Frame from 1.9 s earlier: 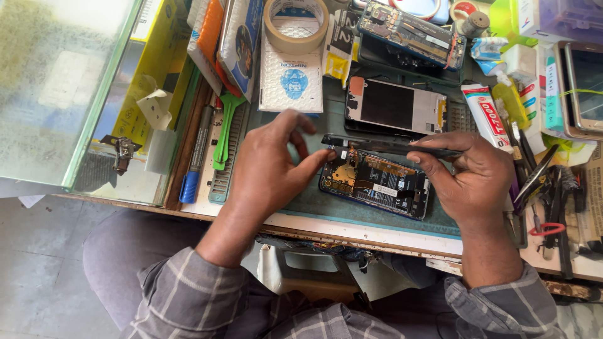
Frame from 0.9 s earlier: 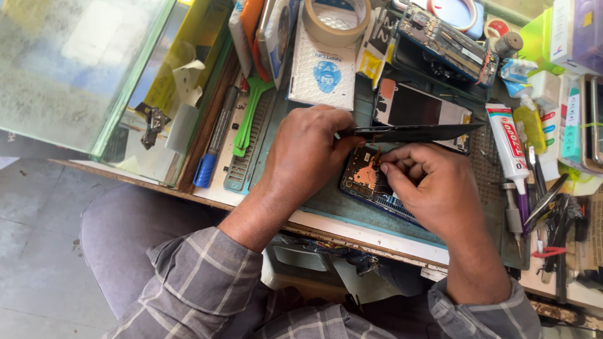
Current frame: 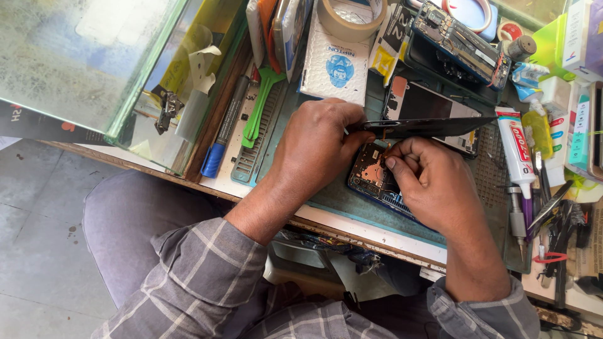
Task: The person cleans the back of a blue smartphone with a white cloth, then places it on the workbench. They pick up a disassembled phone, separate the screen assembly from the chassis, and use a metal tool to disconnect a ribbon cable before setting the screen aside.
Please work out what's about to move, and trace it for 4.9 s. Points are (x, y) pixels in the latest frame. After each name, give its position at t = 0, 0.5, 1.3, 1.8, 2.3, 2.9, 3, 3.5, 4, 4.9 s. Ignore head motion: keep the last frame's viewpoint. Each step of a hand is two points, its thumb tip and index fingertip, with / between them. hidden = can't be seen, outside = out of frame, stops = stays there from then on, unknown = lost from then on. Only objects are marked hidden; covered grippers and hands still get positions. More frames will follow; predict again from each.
black phone panel with orange ribbon cable: (424, 126) (422, 124) (420, 130) (429, 146) (419, 145) (413, 140) (414, 141) (422, 140) (417, 137) (418, 137)
left hand: (368, 134)/(358, 127) (366, 133)/(358, 125) (370, 137)/(361, 125) (374, 141)/(366, 131) (374, 139)/(352, 136) (366, 135)/(364, 116) stops
right hand: (390, 161)/(397, 159) (389, 159)/(396, 156) (402, 226)/(420, 184) (405, 231)/(424, 198) (431, 224)/(448, 201) (424, 234)/(447, 201) (422, 233)/(444, 203) (392, 183)/(398, 174) (376, 178)/(385, 169) (381, 178)/(390, 169)

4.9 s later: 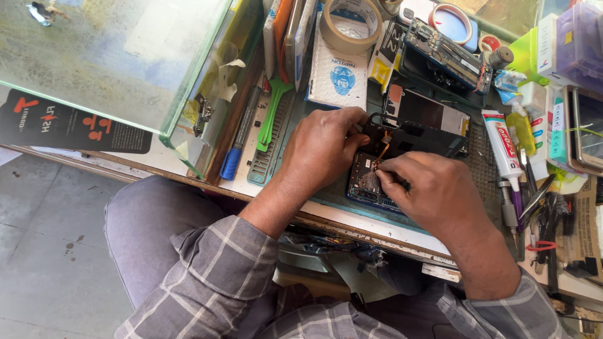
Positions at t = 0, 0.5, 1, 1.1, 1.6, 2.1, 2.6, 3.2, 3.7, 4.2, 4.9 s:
left hand: (366, 137)/(364, 124) (368, 137)/(367, 123) (368, 137)/(367, 122) (368, 137)/(366, 124) (367, 138)/(365, 125) (364, 139)/(365, 123) (369, 143)/(367, 126) (368, 144)/(367, 127) (368, 143)/(369, 125) (369, 146)/(369, 123) (369, 151)/(376, 112)
right hand: (381, 178)/(389, 169) (378, 174)/(391, 170) (383, 176)/(391, 169) (387, 175)/(389, 167) (388, 183)/(381, 165) (445, 186)/(443, 174) (576, 215)/(574, 208) (562, 222)/(564, 213) (521, 178)/(534, 178) (596, 171)/(600, 168) (452, 180)/(442, 172)

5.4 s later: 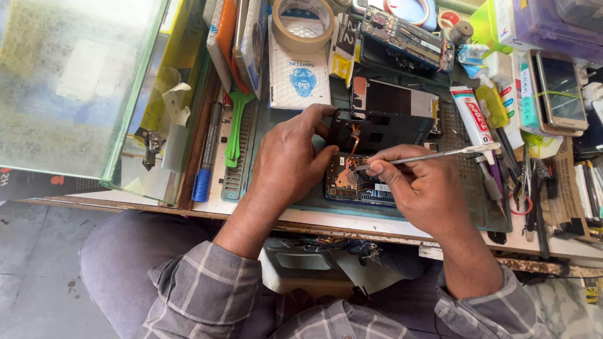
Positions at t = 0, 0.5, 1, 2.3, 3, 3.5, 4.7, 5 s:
flat metal pry tool: (427, 157) (428, 146) (423, 142) (375, 142) (394, 133) (370, 159) (364, 170) (403, 169)
left hand: (334, 147)/(332, 110) (333, 148)/(331, 109) (335, 148)/(334, 110) (331, 146)/(330, 110) (331, 146)/(328, 110) (328, 139)/(328, 122) (329, 140)/(328, 131) (329, 135)/(329, 127)
right hand: (374, 164)/(374, 162) (379, 157)/(372, 156) (387, 153)/(380, 155) (354, 152)/(359, 139) (370, 150)/(366, 145) (363, 165)/(363, 157) (367, 172)/(363, 160) (398, 163)/(399, 154)

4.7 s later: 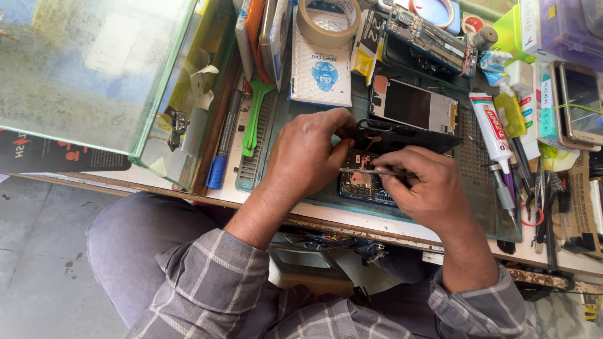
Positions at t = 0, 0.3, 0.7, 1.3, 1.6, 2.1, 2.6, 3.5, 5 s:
black phone panel with orange ribbon cable: (407, 137) (405, 137) (407, 133) (405, 141) (405, 143) (398, 142) (444, 95) (348, 83) (341, 84)
flat metal pry tool: (382, 171) (422, 173) (467, 154) (488, 171) (478, 166) (458, 180) (531, 119) (410, 76) (446, 178)
left hand: (349, 139)/(349, 129) (349, 133)/(350, 125) (354, 124)/(354, 113) (363, 144)/(350, 103) (363, 146)/(347, 103) (354, 141)/(348, 105) (329, 108)/(318, 80) (342, 145)/(333, 129) (352, 147)/(344, 143)
right hand: (384, 173)/(381, 161) (416, 166)/(418, 158) (451, 152)/(470, 129) (442, 166)/(463, 136) (439, 171)/(462, 138) (428, 177)/(457, 141) (482, 134)/(513, 102) (378, 94)/(387, 68) (432, 179)/(437, 159)

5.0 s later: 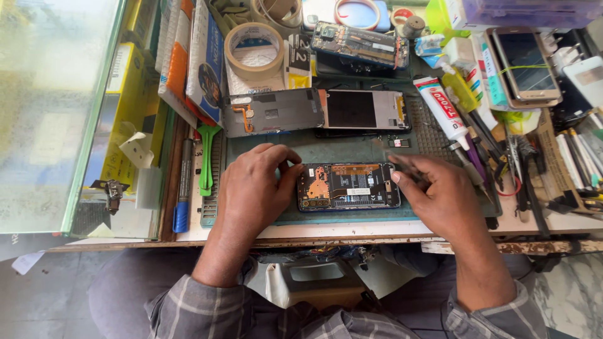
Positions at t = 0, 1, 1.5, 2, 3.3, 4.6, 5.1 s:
flat metal pry tool: (407, 169) (420, 170) (436, 159) (451, 148) (398, 170) hidden (434, 184)
left hand: (299, 166)/(292, 163) (294, 151)/(290, 151) (283, 164)/(274, 163) (272, 161)/(280, 153) (290, 174)/(284, 163) (284, 177)/(285, 166) (311, 197)/(293, 162)
right hand: (392, 174)/(394, 153) (402, 172)/(398, 151) (426, 164)/(420, 149) (441, 162)/(435, 148) (380, 168)/(380, 161) (420, 194)/(429, 207) (439, 195)/(441, 175)

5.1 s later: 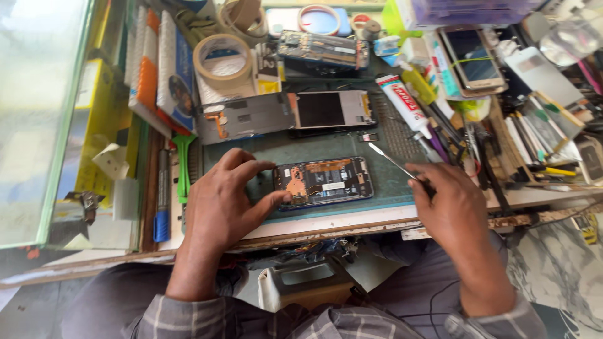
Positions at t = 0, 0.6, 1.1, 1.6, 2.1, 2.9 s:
flat metal pry tool: (407, 172) (434, 160) (415, 156) stops
long metal tweezers: hidden hidden hidden (485, 129) (482, 180) (423, 200)
left hand: (290, 196)/(270, 165) (296, 207)/(272, 167) (293, 225)/(271, 161) (286, 212)/(267, 164) (277, 215)/(263, 162) (278, 216)/(268, 161)
right hand: (412, 182)/(412, 164) (436, 170)/(432, 159) (465, 147)/(473, 138) (502, 140)/(509, 119) (454, 186)/(455, 174) (386, 208)/(391, 202)

